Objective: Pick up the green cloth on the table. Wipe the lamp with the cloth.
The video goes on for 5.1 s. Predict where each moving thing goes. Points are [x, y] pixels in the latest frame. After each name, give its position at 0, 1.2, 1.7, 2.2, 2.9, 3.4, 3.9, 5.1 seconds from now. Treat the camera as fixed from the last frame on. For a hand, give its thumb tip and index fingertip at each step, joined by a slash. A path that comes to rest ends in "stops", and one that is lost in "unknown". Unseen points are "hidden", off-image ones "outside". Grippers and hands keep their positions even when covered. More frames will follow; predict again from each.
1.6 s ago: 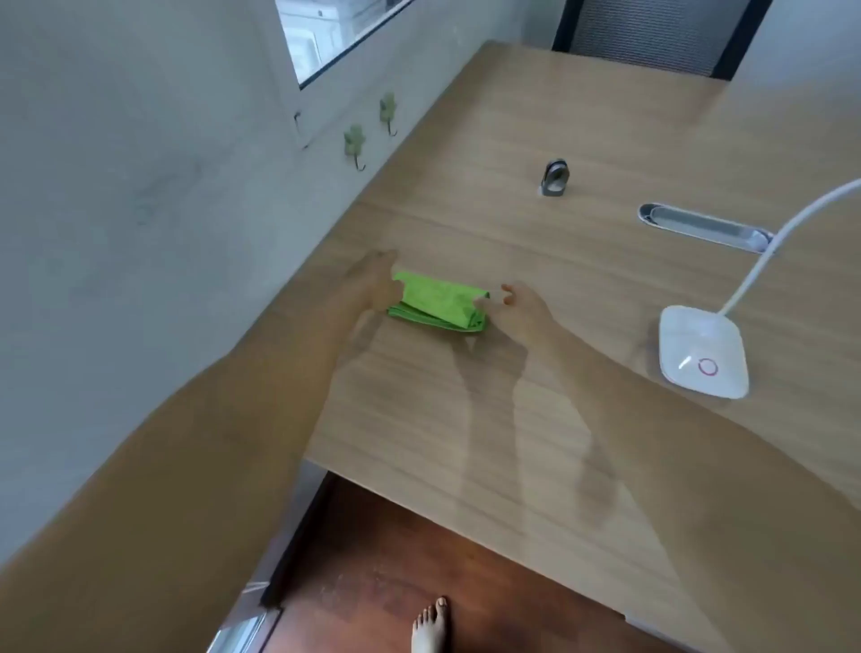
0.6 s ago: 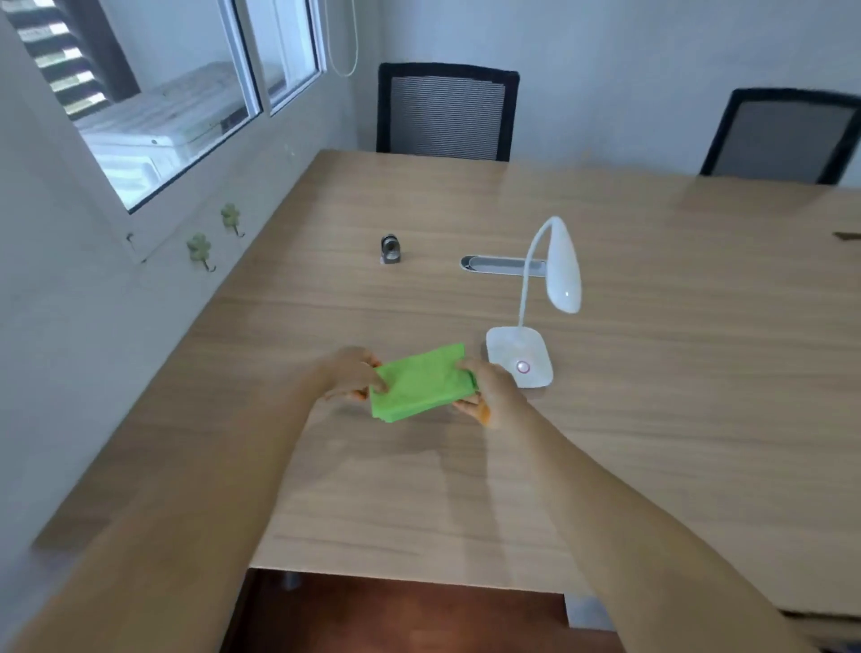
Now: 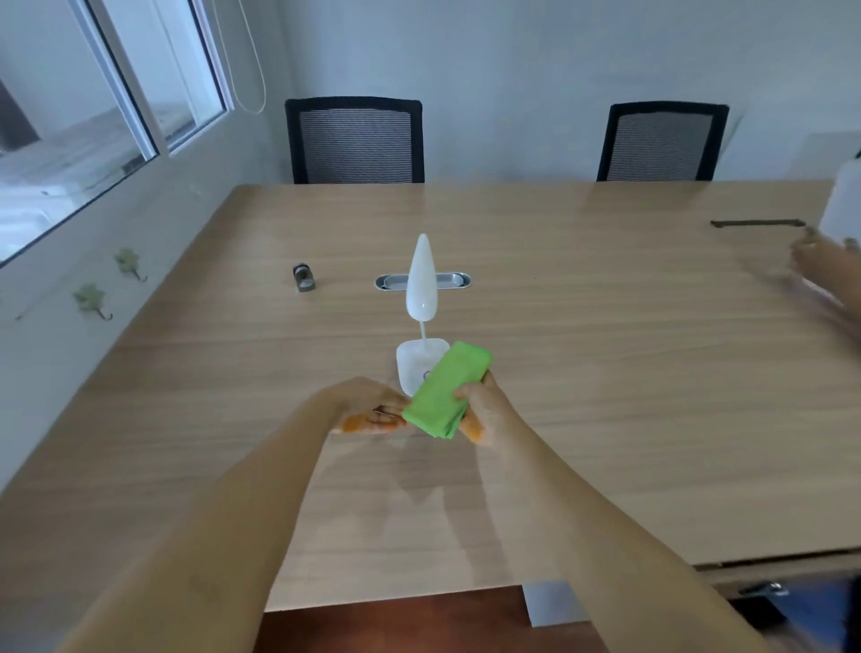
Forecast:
green cloth: [447, 389] [441, 293] [446, 259] [443, 290] [454, 293] [451, 324] [445, 303] [447, 361]
left hand: [410, 402]/[413, 405] [427, 238]/[434, 242] [431, 243]/[434, 249] [431, 237]/[436, 243] [430, 240]/[434, 245] [426, 239]/[433, 242] [428, 239]/[434, 244] [410, 386]/[403, 350]
right hand: [454, 397]/[452, 357] [485, 296]/[433, 287] [481, 267]/[435, 251] [467, 295]/[422, 293] [484, 292]/[436, 292] [480, 330]/[435, 321] [478, 317]/[430, 296] [467, 376]/[439, 348]

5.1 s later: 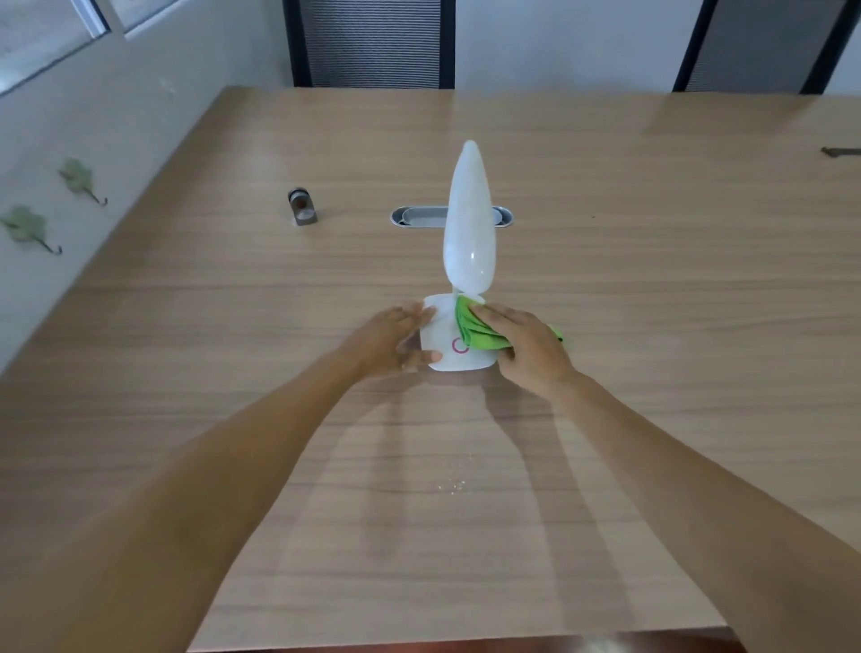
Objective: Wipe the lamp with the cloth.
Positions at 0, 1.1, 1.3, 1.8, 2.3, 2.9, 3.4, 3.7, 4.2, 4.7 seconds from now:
green cloth: [484, 327] [481, 359] [463, 325] [469, 329] [498, 332] [521, 344] [472, 357] [447, 330] [487, 320] [513, 388]
right hand: [510, 348]/[473, 309] [519, 367]/[470, 345] [488, 332]/[452, 306] [494, 336]/[459, 309] [534, 356]/[499, 316] [556, 362]/[514, 332] [506, 372]/[466, 349] [466, 346]/[434, 319] [513, 330]/[481, 312] [551, 388]/[515, 365]

